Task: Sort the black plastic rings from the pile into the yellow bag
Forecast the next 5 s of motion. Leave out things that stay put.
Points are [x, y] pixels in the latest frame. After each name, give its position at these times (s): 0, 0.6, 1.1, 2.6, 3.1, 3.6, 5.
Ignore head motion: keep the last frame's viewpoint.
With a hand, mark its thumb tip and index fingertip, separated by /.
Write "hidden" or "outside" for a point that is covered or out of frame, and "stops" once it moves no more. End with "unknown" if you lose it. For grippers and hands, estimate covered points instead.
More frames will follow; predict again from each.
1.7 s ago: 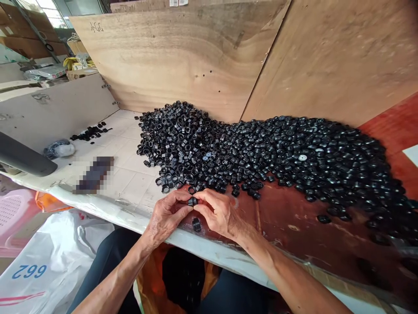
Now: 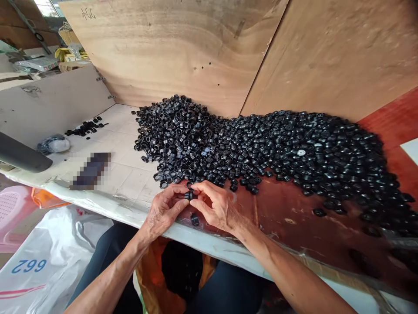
left hand: [187, 200]/[188, 192] [190, 201]/[190, 193] [189, 201]/[191, 193] [184, 206]/[186, 203] [188, 193]/[192, 187] [189, 198]/[191, 191] [195, 200]/[196, 195]
right hand: [194, 197]/[194, 200] [193, 198]/[193, 197] [194, 197]/[194, 197] [202, 202]/[202, 201] [197, 197]/[200, 197] [203, 192]/[201, 191] [196, 196]/[199, 200]

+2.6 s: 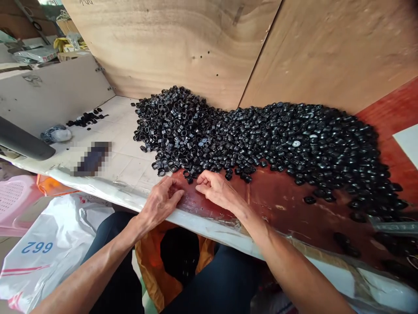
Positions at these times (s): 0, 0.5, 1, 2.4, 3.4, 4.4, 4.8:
left hand: [179, 192]/[181, 189] [184, 181]/[188, 175] [184, 185]/[187, 178] [189, 185]/[190, 181] [186, 184]/[188, 178] stops
right hand: [197, 188]/[196, 187] [192, 185]/[195, 184] [198, 180]/[196, 179] [191, 182]/[194, 186] [192, 181]/[190, 180] [194, 179]/[193, 180] [192, 180]/[193, 182]

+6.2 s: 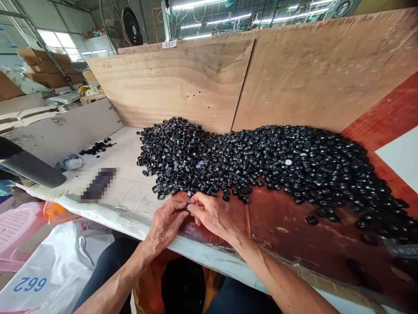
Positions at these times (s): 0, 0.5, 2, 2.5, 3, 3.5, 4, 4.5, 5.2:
black plastic ring: hidden hidden hidden hidden [201, 212] [191, 202] stops
left hand: [185, 212]/[188, 207] [174, 245]/[173, 243] [193, 210]/[196, 204] [191, 211]/[193, 209] [202, 217]/[202, 211] [192, 206]/[190, 201] stops
right hand: [190, 207]/[191, 211] [195, 204]/[193, 197] [209, 205]/[201, 200] [203, 200]/[202, 198] [208, 196]/[211, 197] [199, 200]/[196, 196] [194, 205]/[195, 200] stops

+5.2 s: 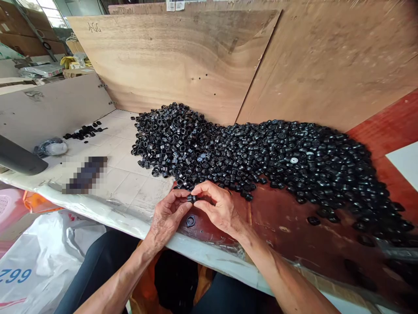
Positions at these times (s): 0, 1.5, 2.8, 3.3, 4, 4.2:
right hand: [197, 199]/[194, 196] [193, 197]/[195, 201] [197, 199]/[192, 197] [195, 198]/[192, 194] [193, 198]/[199, 207] [190, 203]/[199, 209]

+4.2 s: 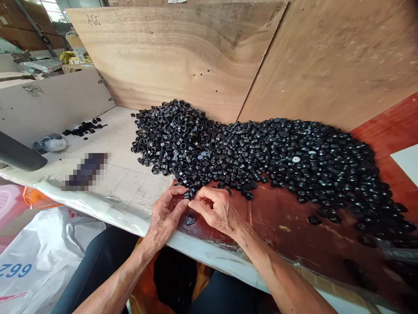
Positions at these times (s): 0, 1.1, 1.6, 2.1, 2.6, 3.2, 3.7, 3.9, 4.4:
black plastic ring: [189, 194] [190, 195] [190, 193] [186, 234] [167, 297] hidden hidden hidden hidden
black plastic ring: [189, 220] [189, 220] [189, 220] [189, 220] [189, 220] [198, 214] [205, 209] [200, 212] [202, 210]
left hand: [188, 200]/[186, 193] [190, 200]/[187, 192] [190, 200]/[187, 190] [183, 243]/[183, 227] [161, 305]/[173, 296] [211, 209]/[212, 208] [201, 214]/[205, 217] [197, 214]/[202, 212] [201, 216]/[204, 206]
right hand: [191, 202]/[199, 208] [194, 197]/[192, 197] [194, 194]/[194, 198] [188, 244]/[185, 234] [171, 299]/[172, 291] [245, 201]/[244, 195] [214, 217]/[211, 210] [209, 219]/[205, 212] [210, 218]/[208, 212]

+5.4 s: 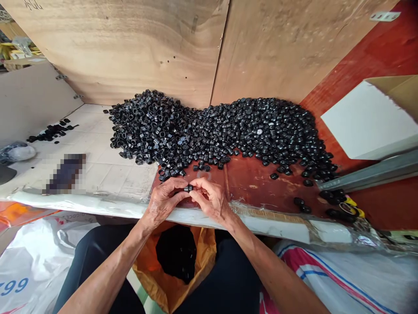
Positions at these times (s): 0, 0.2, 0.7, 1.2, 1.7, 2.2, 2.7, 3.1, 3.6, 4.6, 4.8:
black plastic ring: [188, 188] [188, 190] [186, 186] [186, 195] [178, 225] hidden hidden hidden hidden hidden hidden
black plastic ring: [193, 183] [193, 183] [193, 183] [193, 183] [193, 183] [172, 192] [176, 187] stops
left hand: [187, 194]/[187, 187] [188, 196]/[188, 188] [186, 191]/[185, 186] [183, 199]/[184, 194] [176, 228]/[179, 222] [182, 192]/[181, 188] [179, 191]/[176, 184] stops
right hand: [191, 190]/[190, 190] [194, 185]/[194, 196] [191, 190]/[196, 200] [188, 201]/[187, 197] [186, 220]/[186, 222] [214, 170]/[216, 172] [182, 187]/[180, 181] [180, 188]/[179, 187] [181, 188]/[178, 189] [180, 189]/[182, 193] [181, 186]/[181, 185]

